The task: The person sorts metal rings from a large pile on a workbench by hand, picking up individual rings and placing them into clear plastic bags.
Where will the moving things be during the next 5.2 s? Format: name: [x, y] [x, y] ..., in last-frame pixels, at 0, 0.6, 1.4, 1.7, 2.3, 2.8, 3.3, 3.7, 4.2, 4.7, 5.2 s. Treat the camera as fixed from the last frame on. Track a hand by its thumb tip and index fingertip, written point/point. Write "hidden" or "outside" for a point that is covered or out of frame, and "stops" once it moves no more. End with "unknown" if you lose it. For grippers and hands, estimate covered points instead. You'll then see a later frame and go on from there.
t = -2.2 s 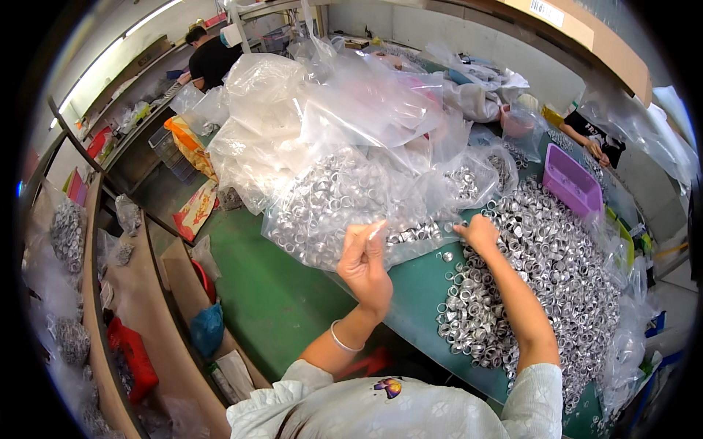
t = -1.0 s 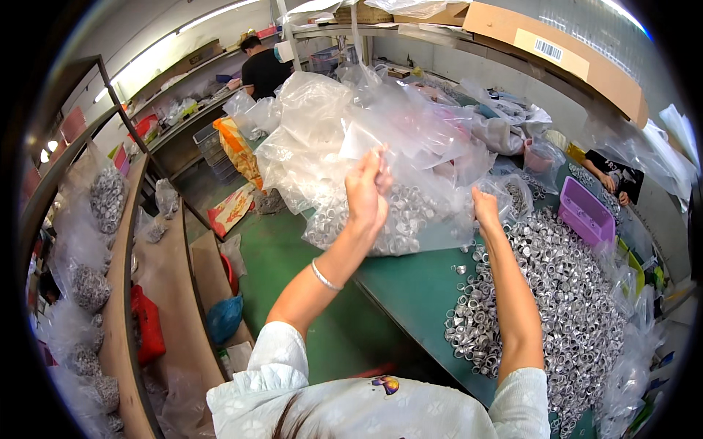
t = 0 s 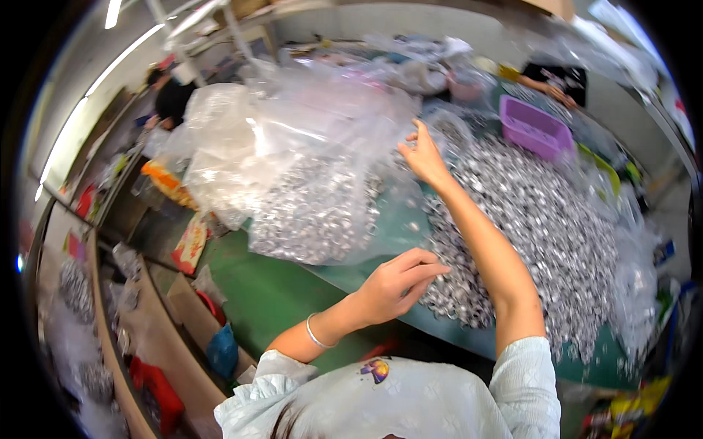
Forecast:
handful of silver rings: hidden hidden [471, 246] [468, 247] [460, 249] [464, 259] [465, 253] [455, 247] [452, 252] [452, 246] [462, 227]
handful of silver rings: hidden hidden hidden [557, 263] [531, 289] [548, 281] [527, 300] [497, 259] [514, 255] [531, 250] [494, 233]
left hand: [422, 275]/[442, 265] [474, 276]/[481, 259] [473, 256]/[471, 249] [473, 256]/[468, 249] [465, 251]/[465, 241] [466, 266]/[471, 250] [466, 256]/[471, 245] [460, 250]/[463, 236] [454, 260]/[467, 243] [453, 245]/[462, 234] [474, 226]/[468, 227]
right hand: [404, 142]/[406, 131] [535, 270]/[539, 262] [523, 264]/[529, 258] [562, 264]/[560, 262] [531, 291]/[531, 283] [559, 275]/[552, 268] [514, 292]/[510, 290] [497, 263]/[499, 260] [492, 256]/[488, 251] [533, 241]/[524, 228] [492, 247]/[496, 248]

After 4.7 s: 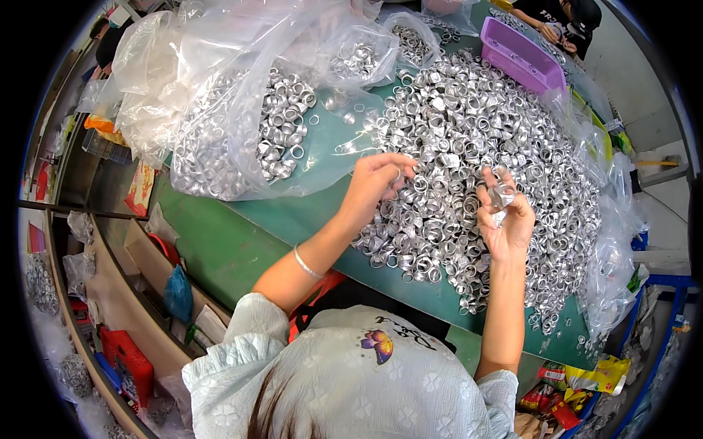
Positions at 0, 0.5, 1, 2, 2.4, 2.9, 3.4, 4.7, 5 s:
handful of silver rings: [395, 176] [412, 152] [439, 207] [345, 105] hidden hidden hidden hidden hidden
handful of silver rings: [501, 198] [455, 164] [485, 191] hidden hidden hidden hidden hidden hidden
handful of silver rings: hidden hidden hidden hidden hidden hidden [414, 215] [397, 226] [397, 233]
handful of silver rings: hidden hidden hidden hidden hidden hidden [502, 282] [477, 252] [489, 252]
left hand: [397, 174]/[410, 161] [428, 152]/[421, 153] [441, 176]/[451, 188] [311, 92]/[322, 89] [298, 103]/[284, 94] [432, 166]/[442, 154] [415, 204]/[426, 211] [400, 241]/[411, 229] [400, 233]/[401, 224]
right hand: [505, 186]/[495, 168] [450, 181]/[455, 183] [494, 178]/[483, 162] [450, 202]/[458, 180] [490, 220]/[492, 209] [492, 186]/[508, 171] [500, 286]/[505, 281] [474, 258]/[481, 244] [483, 254]/[487, 241]

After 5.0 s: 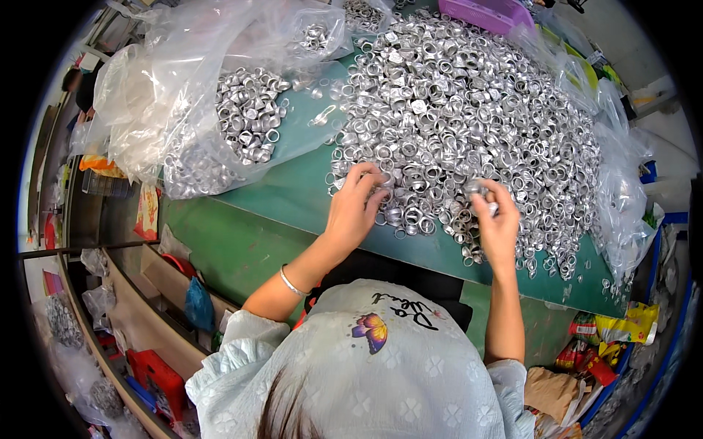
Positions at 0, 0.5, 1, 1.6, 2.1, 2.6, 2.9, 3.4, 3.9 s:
handful of silver rings: [380, 191] [350, 195] [367, 181] [375, 175] [350, 187] [285, 99] hidden hidden hidden
handful of silver rings: [482, 195] [432, 191] [445, 172] [411, 158] [450, 157] [323, 93] hidden hidden hidden
handful of silver rings: hidden hidden hidden hidden hidden hidden hidden [436, 139] [373, 182]
left hand: [384, 190]/[382, 181] [342, 184]/[356, 161] [384, 194]/[378, 178] [383, 189]/[387, 179] [348, 170]/[369, 166] [266, 97]/[271, 92] [290, 108]/[271, 94] [365, 181]/[368, 168] [356, 198]/[361, 191]
right hand: [475, 198]/[478, 184] [419, 195]/[423, 183] [448, 172]/[444, 161] [405, 171]/[405, 161] [461, 138]/[446, 133] [330, 64]/[317, 74] [377, 136]/[380, 124] [427, 139]/[429, 130] [377, 185]/[371, 176]

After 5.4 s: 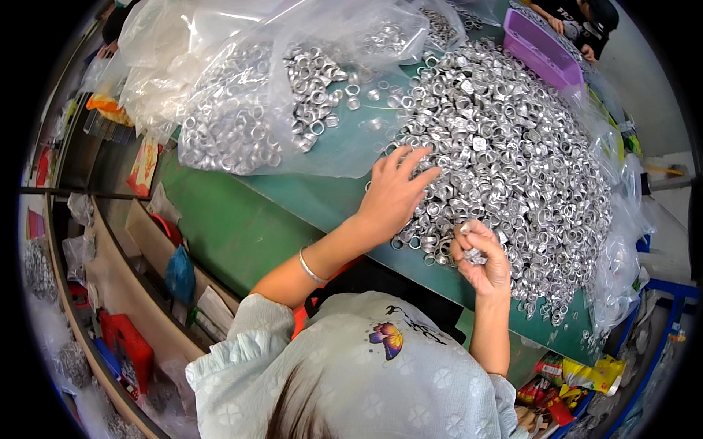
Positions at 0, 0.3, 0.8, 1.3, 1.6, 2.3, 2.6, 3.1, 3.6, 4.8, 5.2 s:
handful of silver rings: [473, 251] [500, 244] [490, 203] [473, 225] [519, 261] hidden hidden hidden hidden hidden hidden
handful of silver rings: hidden hidden hidden hidden hidden hidden hidden hidden [500, 237] [564, 210] [499, 129]
left hand: [423, 194]/[436, 175] [410, 193]/[426, 182] [420, 196]/[436, 182] [435, 189]/[449, 169] [459, 200]/[478, 187] [428, 185]/[446, 181] [435, 192]/[450, 179] [466, 218]/[487, 206] [473, 216]/[489, 209] [482, 212]/[513, 212] [470, 135]/[480, 120]
right hand: [474, 234]/[466, 228] [491, 234]/[488, 228] [483, 213]/[490, 196] [471, 223]/[470, 211] [526, 240]/[518, 231] [621, 300]/[616, 298] [612, 297]/[615, 298] [532, 229]/[545, 219] [502, 244]/[510, 242] [560, 210]/[560, 199] [504, 138]/[500, 121]

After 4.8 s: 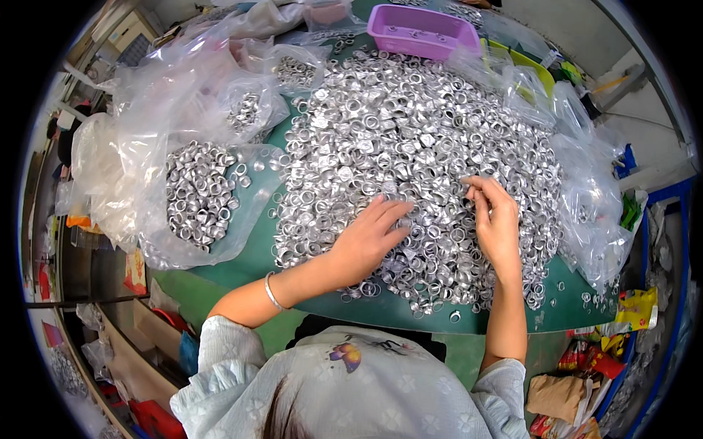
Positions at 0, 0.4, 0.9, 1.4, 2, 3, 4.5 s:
handful of silver rings: [475, 192] [368, 145] [435, 171] [405, 176] [398, 174] [410, 171] [441, 282]
handful of silver rings: hidden hidden hidden hidden hidden [331, 206] [387, 303]
left hand: [378, 235]/[409, 222] [344, 166]/[344, 147] [327, 180]/[327, 169] [328, 183]/[330, 159] [325, 168]/[325, 157] [328, 202]/[343, 181] [398, 284]/[412, 291]
right hand: [470, 194]/[465, 183] [377, 151]/[366, 137] [429, 146]/[409, 148] [399, 178]/[404, 174] [386, 183]/[400, 169] [406, 171]/[408, 165] [431, 283]/[441, 274]

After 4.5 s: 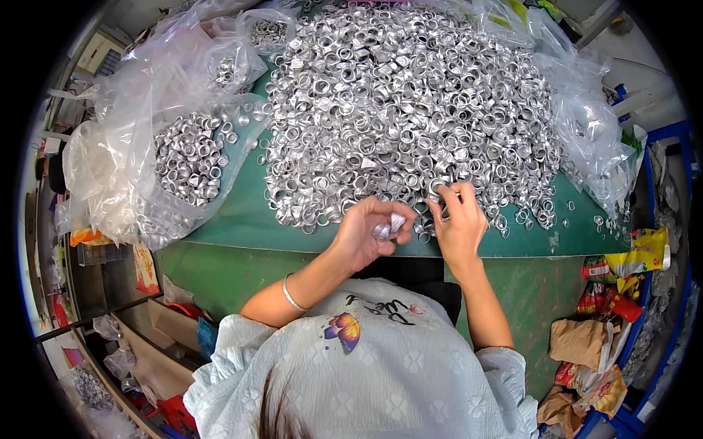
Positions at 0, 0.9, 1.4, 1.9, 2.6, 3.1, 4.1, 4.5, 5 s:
handful of silver rings: [442, 200] [481, 176] [480, 207] [516, 215] [477, 227] [505, 226] [483, 208] [466, 219] [491, 227]
handful of silver rings: [388, 227] [402, 144] [408, 235] [453, 184] hidden hidden [405, 207] [416, 207] [410, 194]
left hand: [395, 204]/[412, 212] [420, 151]/[415, 130] [426, 217]/[429, 218] [438, 201]/[449, 191] [425, 199]/[433, 188] [436, 204]/[439, 194] [419, 212]/[416, 200] [431, 218]/[429, 204] [425, 195]/[429, 187]
right hand: [432, 203]/[440, 191] [469, 165]/[472, 159] [473, 195]/[481, 192] [529, 198]/[521, 195] [467, 218]/[474, 216] [493, 214]/[501, 212] [473, 205]/[480, 191] [445, 221]/[448, 197] [502, 209]/[490, 200]

